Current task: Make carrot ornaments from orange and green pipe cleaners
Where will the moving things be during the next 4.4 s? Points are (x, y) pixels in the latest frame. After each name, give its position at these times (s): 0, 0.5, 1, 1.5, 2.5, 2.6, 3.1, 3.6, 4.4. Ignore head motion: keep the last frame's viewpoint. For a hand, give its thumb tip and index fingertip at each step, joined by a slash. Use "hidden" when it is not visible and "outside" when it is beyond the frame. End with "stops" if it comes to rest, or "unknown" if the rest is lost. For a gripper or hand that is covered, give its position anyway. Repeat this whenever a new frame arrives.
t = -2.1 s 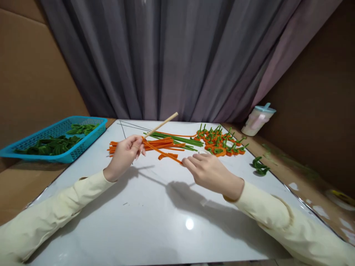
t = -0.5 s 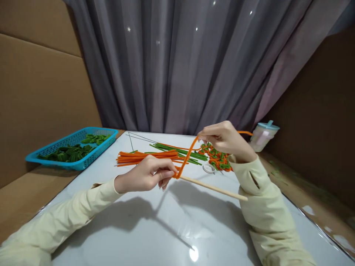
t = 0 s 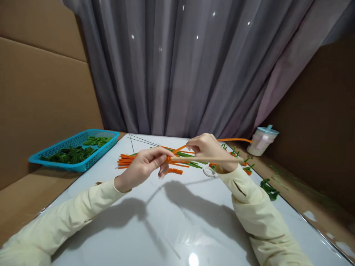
wooden stick: (201, 159) (178, 132) (184, 145) (185, 151) (188, 166) (187, 166) (182, 164) (182, 169) (190, 164)
orange pipe cleaner: (219, 140) (189, 175) (165, 151) (171, 159) (171, 159) (171, 159) (170, 161) (171, 166) (194, 171)
left hand: (168, 156)/(174, 159) (162, 160)/(165, 152) (163, 149)/(168, 150) (160, 167)/(165, 172) (166, 159)/(170, 158) (165, 153)/(165, 165) (166, 158)/(161, 169) (169, 167)/(168, 172) (160, 159)/(171, 154)
right hand: (197, 151)/(195, 155) (170, 168)/(162, 158) (172, 160)/(174, 168) (183, 166)/(177, 169) (176, 157)/(186, 165) (178, 156)/(189, 164) (175, 159)/(186, 167) (176, 166)/(184, 174) (166, 156)/(168, 167)

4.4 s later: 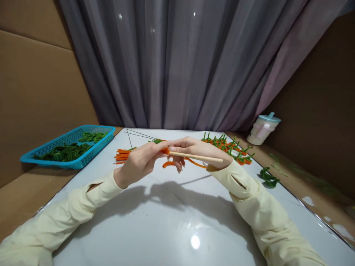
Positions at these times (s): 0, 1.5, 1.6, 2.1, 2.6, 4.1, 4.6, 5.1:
wooden stick: (192, 157) (193, 156) (194, 151) (188, 136) (182, 132) (184, 154) (207, 196) (200, 171)
orange pipe cleaner: (197, 164) (172, 150) (182, 158) (167, 146) (231, 166) (242, 179) (183, 175) (184, 175)
left hand: (160, 153)/(172, 147) (165, 153)/(167, 159) (164, 154)/(167, 157) (159, 150)/(168, 143) (160, 149)/(167, 140) (158, 160)/(166, 159) (169, 177)/(177, 184) (177, 177)/(184, 173)
right hand: (167, 149)/(169, 161) (176, 150)/(181, 157) (175, 151)/(181, 157) (178, 158)/(173, 158) (186, 155)/(178, 156) (188, 166)/(189, 175) (188, 167)/(186, 170) (184, 179)/(185, 187)

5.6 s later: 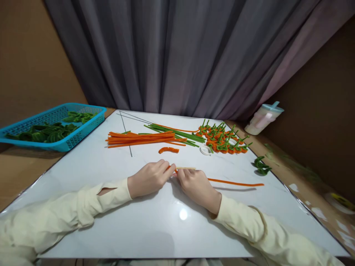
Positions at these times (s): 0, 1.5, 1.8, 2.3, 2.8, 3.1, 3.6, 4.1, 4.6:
wooden stick: (184, 168) (193, 197) (192, 178) (187, 168) (179, 169) (177, 169) hidden hidden hidden
orange pipe cleaner: (214, 180) (206, 173) (205, 177) (213, 185) (216, 178) (216, 176) (216, 173) (214, 171) (206, 160)
left hand: (169, 171)/(173, 169) (171, 180)/(171, 184) (171, 171)/(175, 172) (169, 171)/(176, 169) (169, 171)/(175, 168) (174, 175)/(174, 169) (175, 173)/(172, 171) (172, 173)/(172, 172) (173, 179)/(174, 177)
right hand: (180, 174)/(182, 179) (179, 187)/(177, 188) (176, 182)/(172, 185) (180, 179)/(176, 177) (183, 173)/(181, 174) (181, 172)/(182, 173) (181, 174)/(185, 178) (180, 174)/(184, 177) (178, 180)/(180, 180)

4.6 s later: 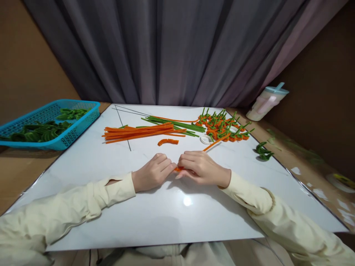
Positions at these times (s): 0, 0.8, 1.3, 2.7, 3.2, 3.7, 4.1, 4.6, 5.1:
wooden stick: hidden (193, 187) (194, 185) (184, 155) (183, 155) (180, 158) (184, 168) (192, 177) (197, 173)
orange pipe cleaner: (206, 149) (198, 153) (201, 153) (206, 163) (205, 164) (221, 155) (218, 154) (220, 162) (232, 168)
left hand: (174, 171)/(175, 169) (173, 178)/(177, 179) (172, 177)/(178, 175) (168, 153)/(171, 154) (171, 157)/(173, 157) (171, 160)/(177, 157) (171, 166)/(176, 167) (170, 171)/(179, 171) (168, 169)/(187, 162)
right hand: (178, 171)/(181, 171) (176, 180)/(183, 184) (178, 174)/(185, 183) (174, 169)/(177, 172) (173, 172)/(178, 175) (186, 154)/(190, 160) (185, 157)/(185, 160) (179, 165)/(189, 172) (176, 173)/(185, 178)

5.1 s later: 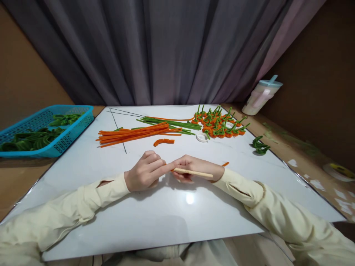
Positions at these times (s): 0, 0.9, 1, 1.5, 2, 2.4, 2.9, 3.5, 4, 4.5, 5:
wooden stick: (190, 172) (188, 163) (186, 161) (176, 149) (173, 161) (181, 174) (185, 151) (175, 154) (170, 174) (186, 166) (176, 152)
orange pipe cleaner: (225, 165) (173, 166) (173, 165) (170, 156) (213, 151) (173, 167) (170, 151) (167, 162) (169, 167) (171, 159) (164, 152)
left hand: (162, 170)/(180, 161) (167, 169)/(175, 164) (167, 169)/(175, 164) (163, 156)/(168, 155) (155, 158)/(165, 163) (165, 165)/(177, 163) (164, 150)/(173, 151) (155, 157)/(165, 156) (143, 162)/(152, 170) (164, 155)/(174, 154) (162, 157)/(169, 155)
right hand: (171, 173)/(180, 178) (173, 170)/(181, 180) (173, 170)/(181, 179) (171, 158)/(176, 170) (178, 161)/(181, 162) (178, 164)/(178, 170) (172, 156)/(172, 169) (166, 169)/(170, 179) (178, 171)/(177, 176) (173, 165)/(177, 172) (169, 158)/(169, 168)

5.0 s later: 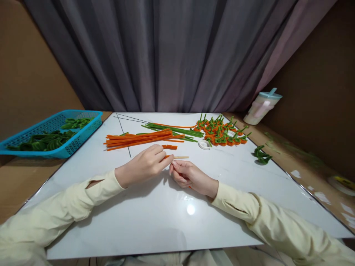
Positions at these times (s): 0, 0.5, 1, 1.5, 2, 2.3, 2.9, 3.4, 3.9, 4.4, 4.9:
wooden stick: (179, 157) (173, 168) (174, 191) (193, 176) (184, 160) (172, 165) (173, 193) (191, 167) (186, 160) (179, 155) (180, 160)
orange pipe cleaner: (168, 157) (169, 167) (168, 181) (177, 168) (182, 175) (170, 163) (167, 182) (176, 163) (179, 161) (188, 173) (175, 162)
left hand: (166, 162)/(172, 160) (152, 161)/(160, 167) (158, 173)/(161, 186) (172, 160)/(177, 161) (161, 160)/(174, 161) (152, 160)/(166, 161) (163, 173)/(166, 182) (171, 157)/(177, 160) (164, 164)/(178, 158) (163, 162)/(173, 153) (162, 169)/(171, 162)
right hand: (173, 163)/(172, 173) (172, 167)/(176, 179) (172, 174)/(178, 186) (176, 170)/(183, 176) (174, 164)/(172, 172) (173, 167)/(173, 175) (172, 177)/(178, 188) (177, 164)/(181, 172) (179, 166)/(181, 170) (173, 161)/(175, 168) (188, 159)/(184, 164)

